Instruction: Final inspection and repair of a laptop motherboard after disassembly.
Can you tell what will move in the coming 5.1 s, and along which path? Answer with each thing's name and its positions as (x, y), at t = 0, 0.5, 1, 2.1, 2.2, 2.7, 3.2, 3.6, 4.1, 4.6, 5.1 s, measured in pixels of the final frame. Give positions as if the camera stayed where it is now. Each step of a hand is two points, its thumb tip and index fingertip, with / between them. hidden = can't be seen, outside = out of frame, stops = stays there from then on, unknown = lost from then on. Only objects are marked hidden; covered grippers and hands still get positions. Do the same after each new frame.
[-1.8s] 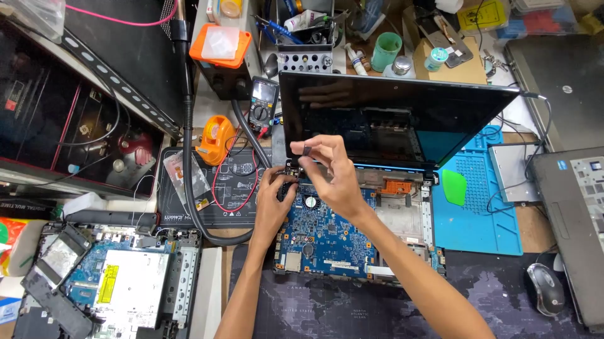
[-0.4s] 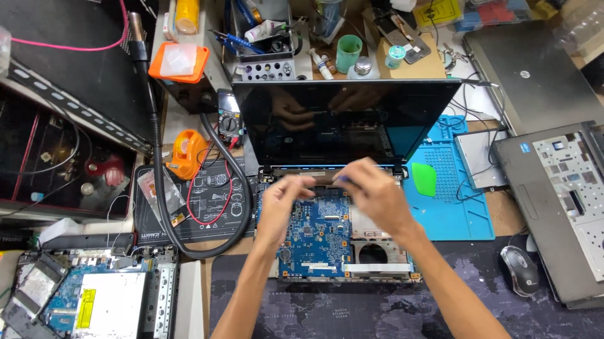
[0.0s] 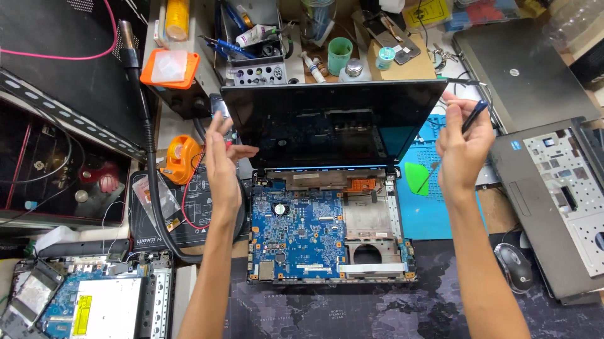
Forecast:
blue-handled screwdriver: (462, 130) (480, 143) (462, 169) (341, 101) (328, 92) (239, 76) (236, 77) hidden hidden hidden hidden
black Acer laptop chassis with screen: (328, 171) (327, 173) (333, 203) (336, 206) (337, 204) (345, 202) (343, 202) (344, 203) (343, 203) (333, 202) (338, 200)
left hand: (213, 135)/(219, 113) (199, 155)/(234, 153) (205, 165)/(239, 177) (232, 146)/(265, 149) (233, 146)/(266, 148) (232, 147)/(265, 150) (231, 147)/(263, 150) (230, 148)/(264, 150) (232, 149)/(264, 150) (251, 209)/(250, 184) (270, 213)/(259, 193)
right hand: (454, 104)/(449, 107) (460, 125)/(465, 133) (428, 156)/(430, 172) (332, 113)/(337, 107) (330, 95)/(330, 95) (240, 85)/(229, 76) (236, 83)/(227, 74) (242, 81)/(236, 77) (245, 106)/(224, 100) (351, 252)/(333, 200) (371, 217)/(363, 200)

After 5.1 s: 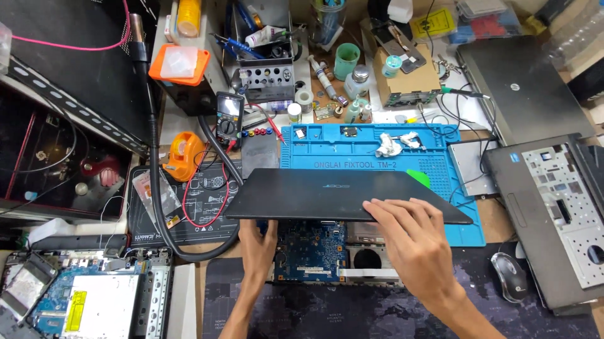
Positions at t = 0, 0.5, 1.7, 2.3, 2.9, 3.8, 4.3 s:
black Acer laptop chassis with screen: (340, 202) (360, 190) (354, 175) stops
left hand: (272, 213)/(262, 193) (307, 211)/(299, 195) (330, 225)/(321, 204) (276, 167)/(284, 166) (271, 169)/(276, 174) (275, 171)/(285, 169) (285, 172)/(287, 171)
right hand: (376, 220)/(369, 203) (406, 184)/(393, 186) (331, 198)/(326, 192) (313, 216)/(314, 201) stops

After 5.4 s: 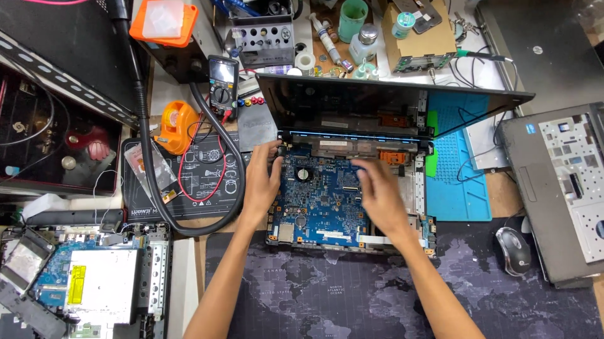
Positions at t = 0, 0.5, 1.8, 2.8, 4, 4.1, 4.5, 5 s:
black Acer laptop chassis with screen: (357, 149) (357, 149) (357, 149) (357, 149) (369, 169) (368, 171) (368, 166) (390, 169)
blue laptop motherboard with fan: (319, 202) (322, 201) (322, 200) (310, 211) (313, 214) (312, 216) (318, 211) (331, 218)
left hand: (279, 158)/(279, 141) (279, 173)/(283, 153) (273, 172)/(273, 154) (271, 175)/(278, 186) (269, 181)/(276, 188) (269, 182)/(277, 188) (274, 174)/(282, 184) (278, 176)/(285, 189)
right hand: (360, 178)/(351, 163) (365, 177)/(368, 178) (367, 172)/(362, 171) (359, 180)/(357, 174) (395, 184)/(415, 178) (397, 189)/(414, 184) (412, 167)/(398, 163) (451, 168)/(431, 168)

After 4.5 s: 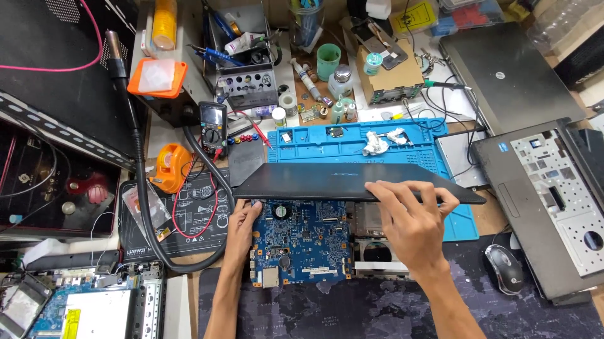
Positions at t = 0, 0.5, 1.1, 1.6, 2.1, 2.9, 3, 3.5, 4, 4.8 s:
black Acer laptop chassis with screen: (349, 191) (369, 192) (457, 203) hidden hidden (574, 187) (558, 171) stops
blue laptop motherboard with fan: (302, 238) (309, 242) (365, 240) (416, 231) (436, 228) (423, 226) (416, 227) (361, 215) (327, 208) (324, 211)
left hand: (262, 205)/(271, 214) (264, 206)/(272, 219) (321, 188)/(315, 212) (379, 173)/(383, 190) (403, 173)/(392, 194) (392, 175)/(387, 194) (385, 176)/(384, 195) (320, 176)/(324, 190) (286, 183)/(288, 185) (341, 255)/(319, 209)
right hand: (384, 190)/(368, 187) (416, 189)/(397, 190) (572, 189)/(586, 187) unknown

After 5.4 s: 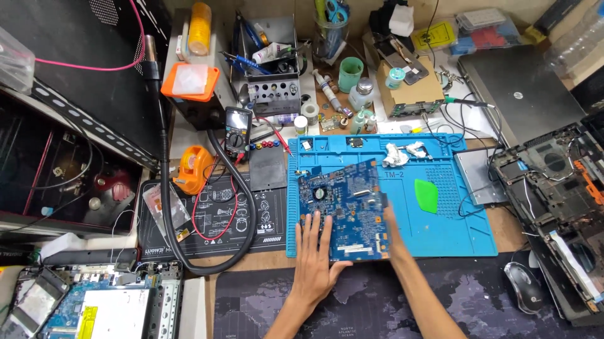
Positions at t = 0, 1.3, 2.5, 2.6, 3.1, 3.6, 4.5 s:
blue laptop motherboard with fan: (342, 213) (278, 188) (305, 183) stops
small black cable with connector: hidden hidden (360, 199) (360, 199) (362, 198) (372, 198) (418, 150)
left hand: (351, 263)/(329, 219) (266, 215)/(268, 222) (281, 193)/(272, 198) (280, 194)/(271, 199) (282, 196)/(274, 199) (279, 194)/(276, 197) (284, 191)/(268, 199)
right hand: (370, 210)/(364, 200) (367, 179)/(359, 170) (360, 193)/(357, 193) (360, 193)/(357, 194) (360, 190)/(359, 195) (370, 185)/(373, 192) (415, 153)/(418, 148)

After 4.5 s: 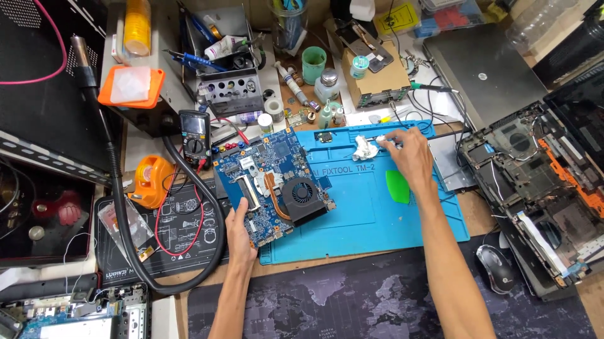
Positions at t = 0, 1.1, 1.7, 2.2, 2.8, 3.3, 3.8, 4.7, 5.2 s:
blue laptop motherboard with fan: (272, 187) (271, 187) (272, 187) (273, 189) (263, 176) (293, 183) (316, 197) (311, 204) (310, 206)
small black cable with connector: (387, 141) (372, 138) (372, 140) (371, 138) (381, 140) stops
crumpled white tissue: (365, 149) (371, 111) stops
left hand: (248, 199)/(235, 205) (249, 199)/(237, 206) (249, 200)/(238, 206) (250, 200)/(238, 205) (250, 204)/(246, 190) (273, 233)/(263, 211) (255, 203)/(260, 187) (268, 208)/(267, 194) (268, 212)/(265, 197)
right hand: (384, 145)/(386, 140) (373, 120)/(375, 112) (372, 139)/(368, 127) (367, 139)/(364, 133) (312, 199)/(312, 185) (335, 183)/(337, 173) (357, 178)/(361, 166) (350, 181)/(351, 171) (351, 180)/(351, 173)

